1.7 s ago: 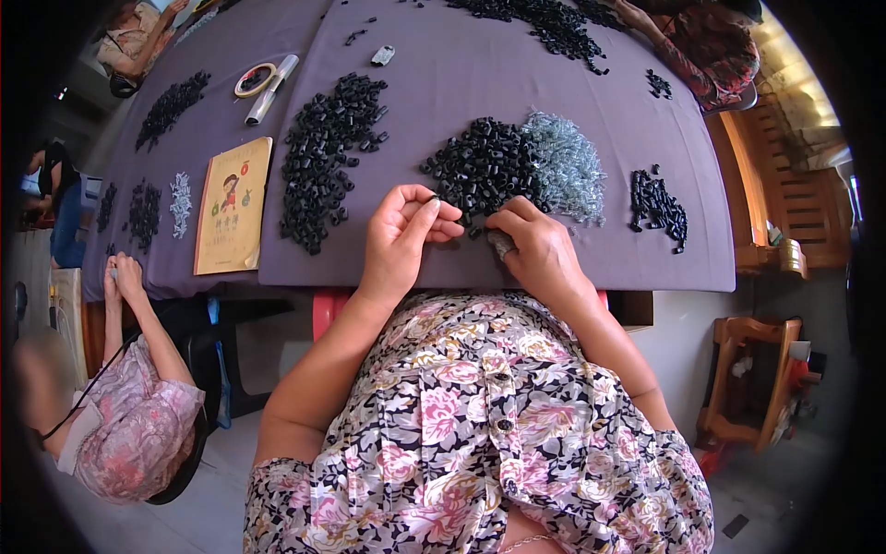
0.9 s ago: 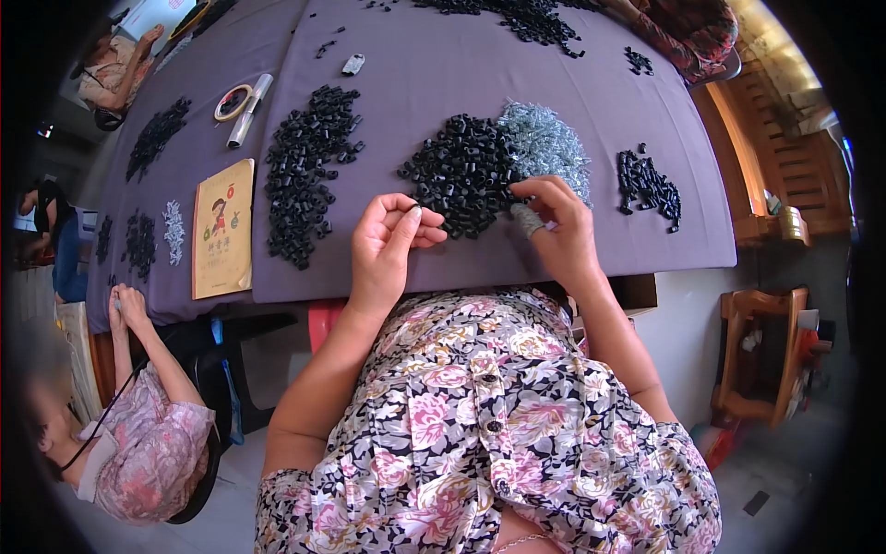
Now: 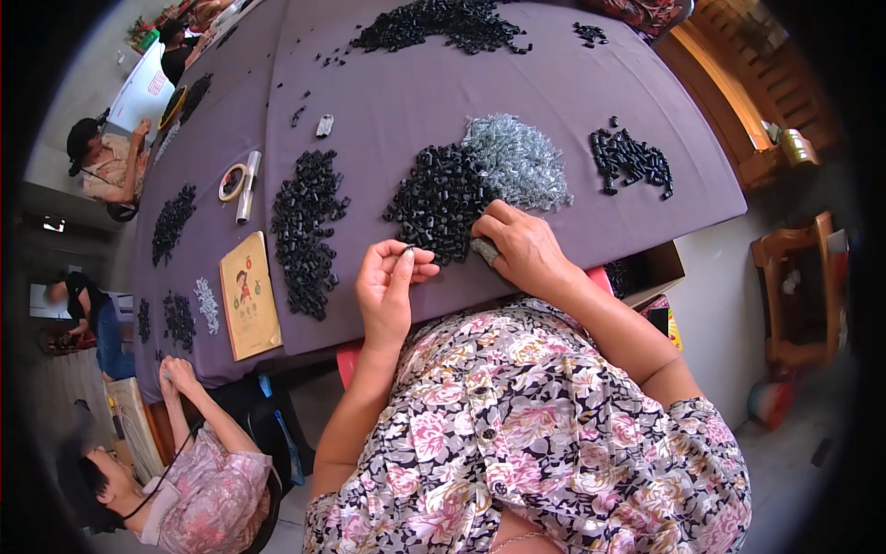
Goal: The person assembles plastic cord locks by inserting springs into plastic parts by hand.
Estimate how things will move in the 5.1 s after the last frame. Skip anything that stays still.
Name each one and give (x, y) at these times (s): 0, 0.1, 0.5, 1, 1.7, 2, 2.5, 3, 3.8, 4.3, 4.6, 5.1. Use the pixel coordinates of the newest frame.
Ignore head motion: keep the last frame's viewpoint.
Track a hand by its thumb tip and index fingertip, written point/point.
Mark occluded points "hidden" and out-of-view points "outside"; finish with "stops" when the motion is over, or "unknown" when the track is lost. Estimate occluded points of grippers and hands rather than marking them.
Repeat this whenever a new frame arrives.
black plastic cord lock body: (410, 248) (411, 248) (454, 255) (477, 254) (475, 256) (472, 253) (466, 241) hidden hidden hidden hidden hidden
right hand: (494, 251)/(481, 232) (494, 248)/(483, 230) (494, 250)/(484, 234) (493, 259)/(484, 244) (501, 264)/(476, 244) (491, 261)/(471, 239) (492, 263)/(460, 226) (472, 250)/(460, 225) (473, 257)/(463, 228) (480, 255)/(467, 232) stops

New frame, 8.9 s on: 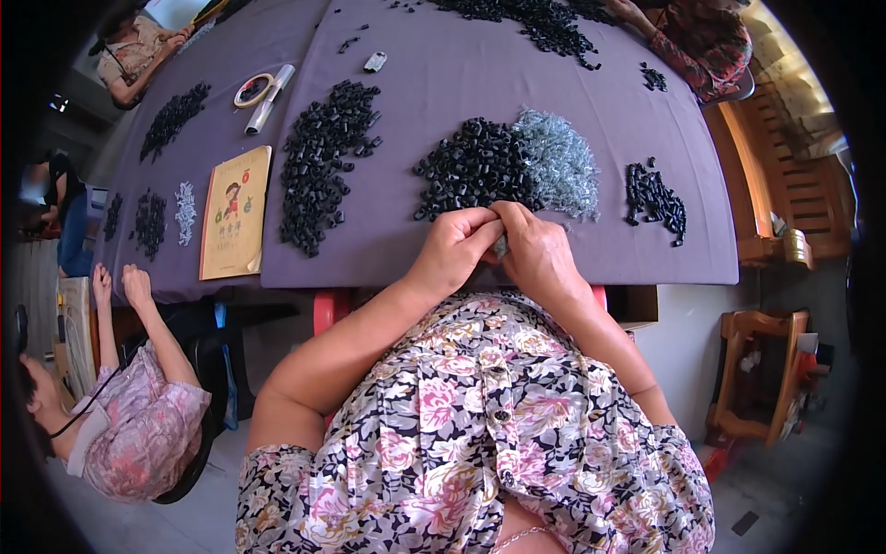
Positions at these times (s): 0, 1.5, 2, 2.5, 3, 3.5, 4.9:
right hand: (503, 243)/(496, 212) (507, 251)/(496, 214) (500, 247)/(498, 211) (496, 244)/(498, 208) (505, 251)/(498, 206) (507, 252)/(496, 200) (520, 234)/(510, 214)

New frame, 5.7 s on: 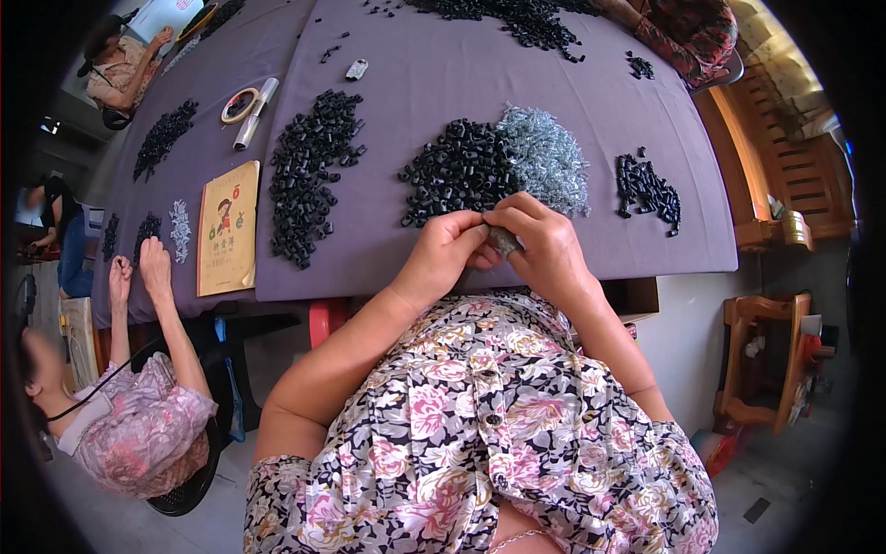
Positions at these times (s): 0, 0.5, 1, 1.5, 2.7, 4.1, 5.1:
right hand: (508, 242)/(495, 219) (507, 248)/(490, 216) (506, 249)/(490, 217) (489, 249)/(476, 206) (497, 245)/(478, 198) (496, 249)/(479, 210) (584, 220)/(586, 194)

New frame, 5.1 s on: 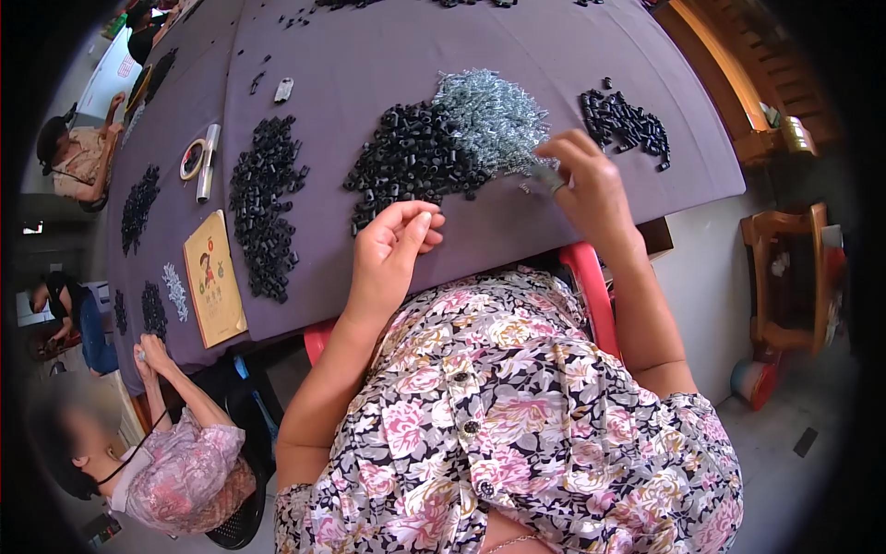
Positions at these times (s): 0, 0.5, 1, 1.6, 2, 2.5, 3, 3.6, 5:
small metal spring: hidden hidden hidden (525, 179) (524, 176) (522, 177) (471, 204) (474, 208) (506, 173)
left hand: (424, 215)/(438, 209) (470, 216)/(477, 185) (453, 212)/(466, 187) (448, 216)/(457, 191) (447, 214)/(457, 188) (450, 213)/(458, 188) (471, 215)/(468, 195) (463, 211)/(461, 204) (418, 204)/(418, 193)
right hand: (550, 178)/(544, 149) (539, 208)/(527, 185) (537, 211)/(527, 190) (535, 189)/(532, 178) (533, 183)/(527, 175) (533, 185)/(530, 177) (489, 207)/(481, 198) (486, 211)/(479, 203) (516, 183)/(516, 169)

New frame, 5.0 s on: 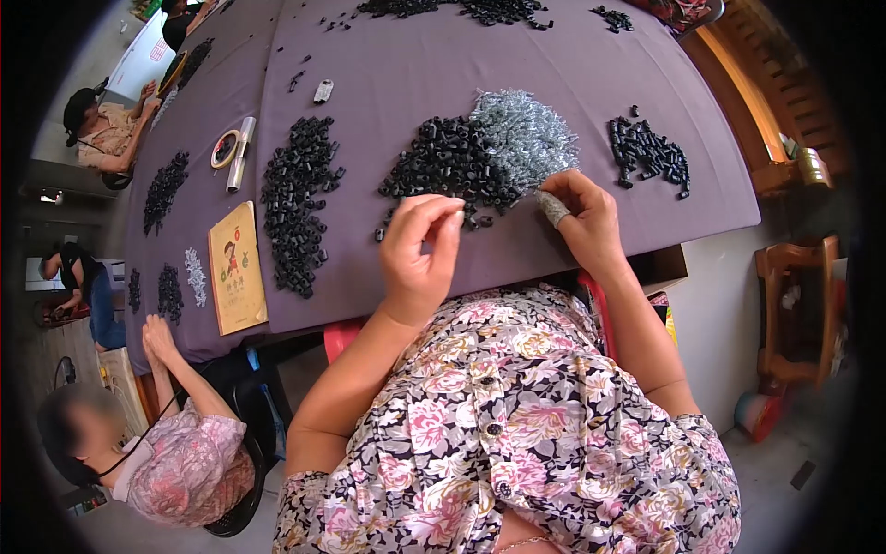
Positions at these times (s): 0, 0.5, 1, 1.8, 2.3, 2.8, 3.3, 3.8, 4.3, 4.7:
black plastic cord lock body: (381, 235) (381, 235) (383, 232) (408, 244) (473, 261) (476, 275) (465, 249) (436, 240) (448, 249) (465, 244)
small metal spring: (537, 193) (536, 191) (534, 194) (515, 215) (478, 258) hidden hidden hidden hidden hidden
left hand: (454, 214)/(455, 204) (375, 252)/(366, 232) (380, 240)/(378, 229) (393, 250)/(399, 242) (469, 267)/(469, 256) (473, 279)/(476, 271) (459, 249)/(461, 245) (432, 245)/(433, 234) (444, 253)/(446, 240) (460, 250)/(463, 235)
right hand: (546, 203)/(547, 190) (545, 201)/(543, 189) (544, 203)/(543, 191) (522, 223)/(520, 212) (486, 268)/(487, 253) (515, 283)/(491, 262) (504, 271)/(472, 228) (509, 261)/(493, 234) (491, 265)/(477, 241) (481, 241)/(480, 220)

